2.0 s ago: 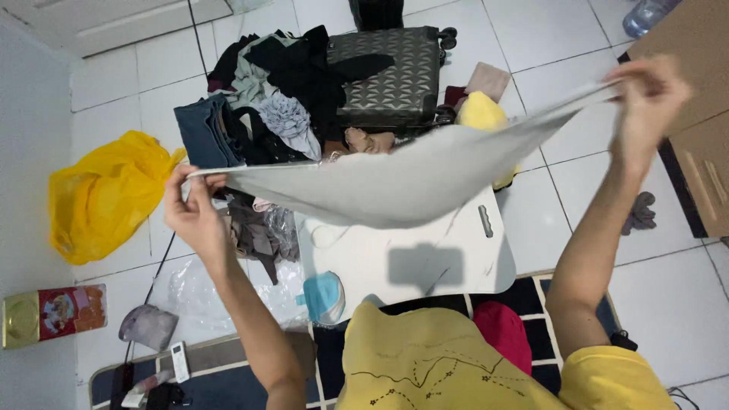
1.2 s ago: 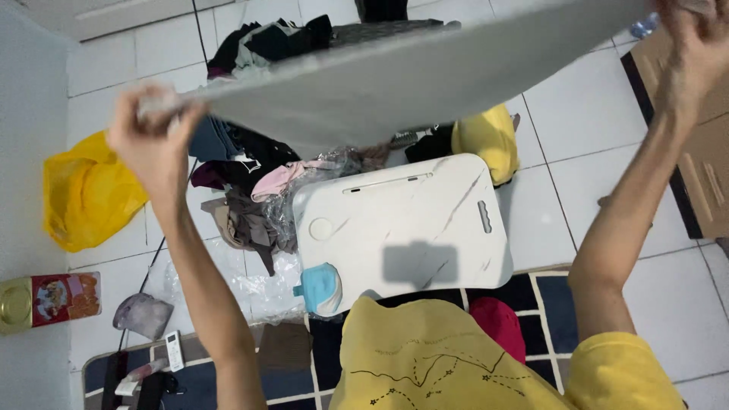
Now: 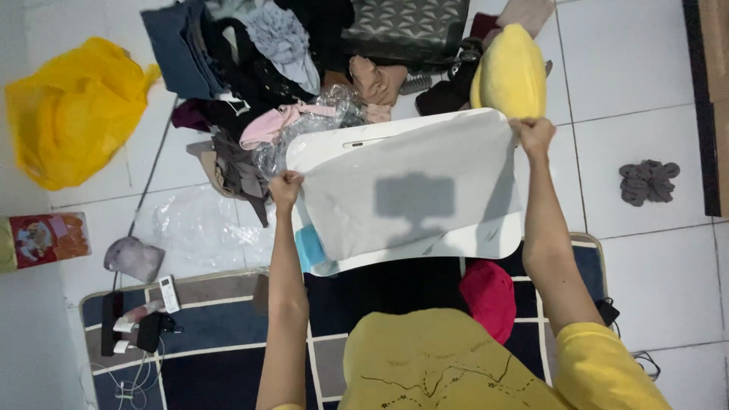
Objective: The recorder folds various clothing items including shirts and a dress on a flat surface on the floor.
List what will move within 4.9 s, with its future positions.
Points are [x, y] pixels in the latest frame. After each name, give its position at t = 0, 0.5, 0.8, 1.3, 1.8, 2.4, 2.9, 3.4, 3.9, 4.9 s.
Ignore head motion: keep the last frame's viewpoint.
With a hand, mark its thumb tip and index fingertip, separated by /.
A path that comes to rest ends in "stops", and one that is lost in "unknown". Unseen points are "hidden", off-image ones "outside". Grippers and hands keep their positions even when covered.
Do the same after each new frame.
light grey cloth: [408, 188] [404, 189] [398, 195] [408, 180] [396, 155] [398, 174] [401, 172] [406, 172] [412, 175] [396, 166]
left hand: [302, 175]/[298, 173] [362, 223]/[346, 208] [359, 256]/[355, 231] [345, 226]/[332, 210] [319, 169]/[300, 155] [324, 191]/[312, 173] [312, 176]/[304, 175] [346, 197]/[325, 181] [406, 189]/[396, 170] [370, 207]/[363, 184]
right hand: [508, 120]/[516, 121] [482, 183]/[510, 167] [496, 205]/[512, 200] [518, 167]/[524, 163] [480, 130]/[483, 121] [470, 122]/[501, 112] [490, 123]/[497, 111] [506, 146]/[515, 134] [405, 174]/[404, 152] [395, 178]/[390, 181]

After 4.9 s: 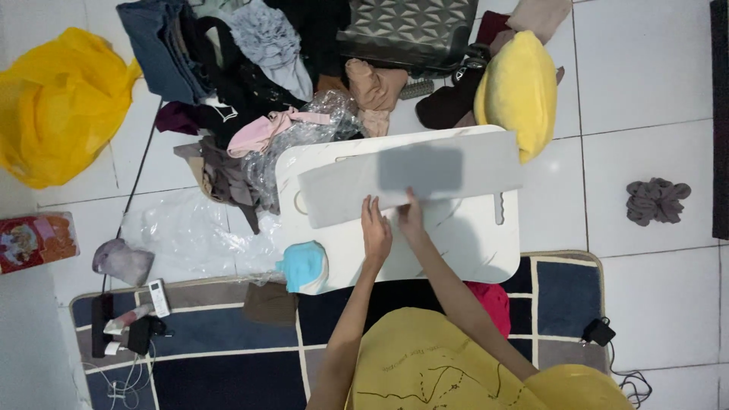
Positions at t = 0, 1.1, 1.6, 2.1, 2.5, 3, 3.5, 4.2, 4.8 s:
light grey cloth: [410, 177] [369, 217] [371, 237] [361, 240] [364, 305] [390, 199] [400, 198] [402, 205] [400, 227]
left hand: [382, 220]/[375, 196] [353, 186]/[356, 168] [365, 217]/[361, 189] [353, 207]/[349, 185] [364, 266]/[358, 252] [360, 178]/[349, 171] [386, 216]/[378, 220] [390, 234]/[381, 230] [390, 256]/[387, 249]
right hand: [408, 187]/[402, 188] [405, 197]/[405, 160] [411, 217]/[402, 179] [392, 213]/[392, 181] [416, 268]/[411, 236] [429, 175]/[439, 170] [411, 215]/[416, 212] [410, 237]/[417, 234] [415, 253]/[424, 236]

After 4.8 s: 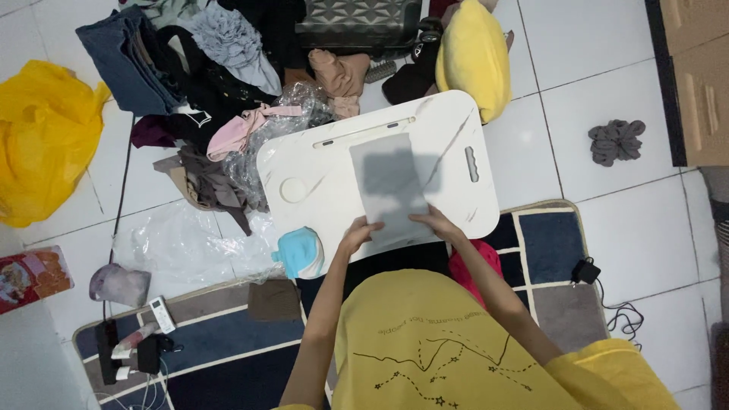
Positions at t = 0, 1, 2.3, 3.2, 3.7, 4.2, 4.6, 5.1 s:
light grey cloth: [390, 186] [439, 150] [472, 138] stops
black bra: [178, 52] [178, 52] [178, 52] [198, 62] [201, 77] [330, 145] [396, 179] [389, 190]
pink bra: [237, 132] [237, 132] [237, 132] [237, 132] [216, 124] [371, 224] stops
left hand: [384, 223]/[381, 219] [415, 138]/[410, 124] [324, 197]/[266, 164] [325, 206]/[281, 162] [322, 206]/[277, 164] [268, 168]/[292, 159] [378, 201]/[358, 176] [375, 200]/[364, 177]
right hand: [408, 216]/[415, 201] [446, 192]/[455, 192] [256, 111]/[245, 60] [223, 97]/[211, 88] [233, 114]/[218, 101] [357, 188]/[349, 168] [416, 184]/[428, 164] [395, 178]/[396, 162]

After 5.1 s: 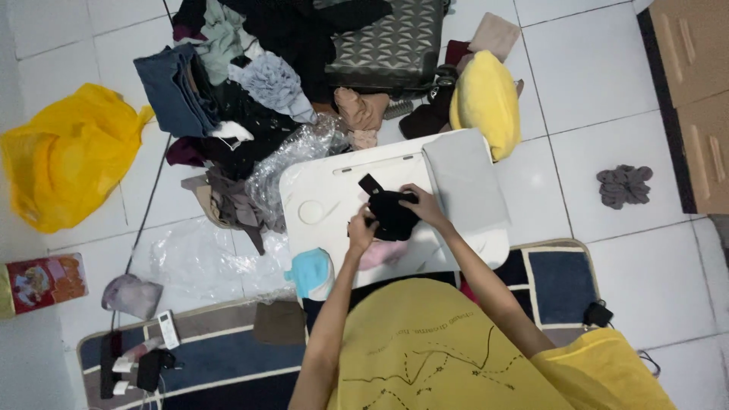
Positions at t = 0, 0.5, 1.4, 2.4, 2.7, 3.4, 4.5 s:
black bra: [392, 213] [392, 194] [369, 177] [305, 185] [272, 209] [298, 262] [301, 256]
pink bra: [382, 252] [382, 252] [382, 252] [382, 252] [382, 252] [382, 252] [392, 201]
left hand: [379, 223]/[370, 201] [382, 194]/[370, 172] [345, 188]/[376, 174] [304, 187]/[323, 177] [283, 209]/[288, 200] [308, 262]/[296, 250] [384, 205]/[381, 199]
right hand: [397, 203]/[400, 189] [406, 185]/[400, 172] [425, 143]/[395, 152] [336, 180]/[331, 174] [305, 205]/[301, 200] [324, 274]/[310, 257] [422, 193]/[417, 175]

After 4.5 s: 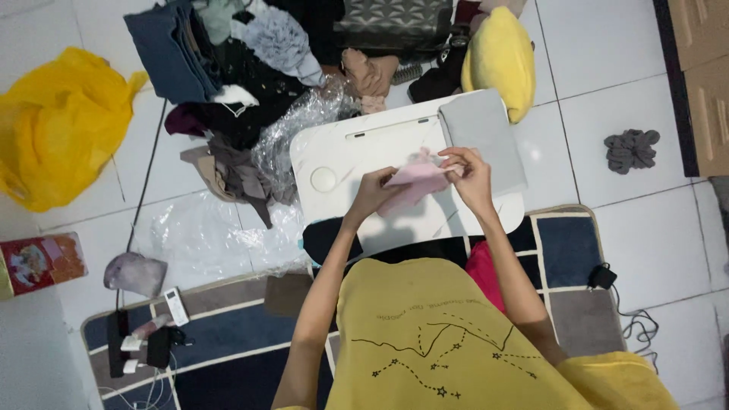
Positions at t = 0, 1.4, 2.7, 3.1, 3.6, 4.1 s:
pink bra: [417, 182] [408, 158] [339, 175] [325, 199] [329, 199] [342, 203]
left hand: [407, 186]/[403, 179] [408, 153]/[408, 145] [335, 180]/[334, 171] [318, 202]/[321, 198] [319, 199]/[331, 194] [337, 208]/[320, 200]
right hand: [446, 173]/[441, 155] [412, 156]/[422, 113] [356, 173]/[343, 175] [331, 193]/[324, 196] [340, 194]/[332, 199] [328, 163]/[324, 130]

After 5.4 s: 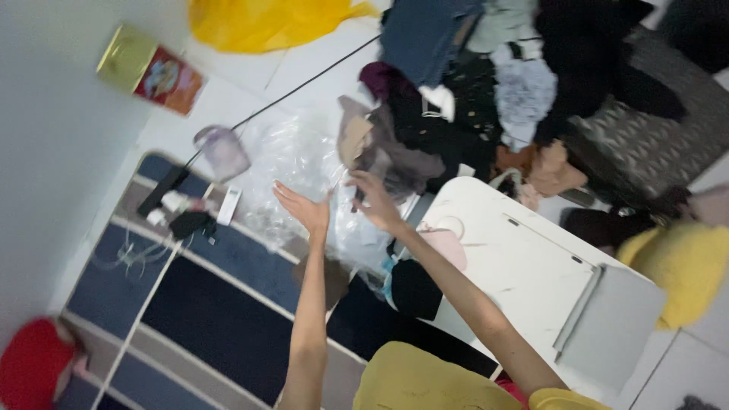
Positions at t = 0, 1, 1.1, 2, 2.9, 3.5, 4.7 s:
light blue ruffled garment: [524, 93] [519, 80] [519, 76] [459, 197] stops
black floral dress: [476, 97] [476, 97] [476, 97] [476, 97] [476, 97] [479, 79] [616, 172]
left hand: [331, 188]/[275, 183] [456, 209]/[472, 180] [459, 215]/[471, 179] [447, 191]/[431, 173] [474, 228]/[479, 184] [475, 232]/[476, 189] [484, 238]/[484, 184]
right hand: [349, 204]/[343, 187] [502, 109]/[511, 104] [509, 102]/[514, 97] [460, 210]/[474, 203] [480, 112]/[474, 89] [488, 138]/[499, 119] [672, 215]/[701, 213]

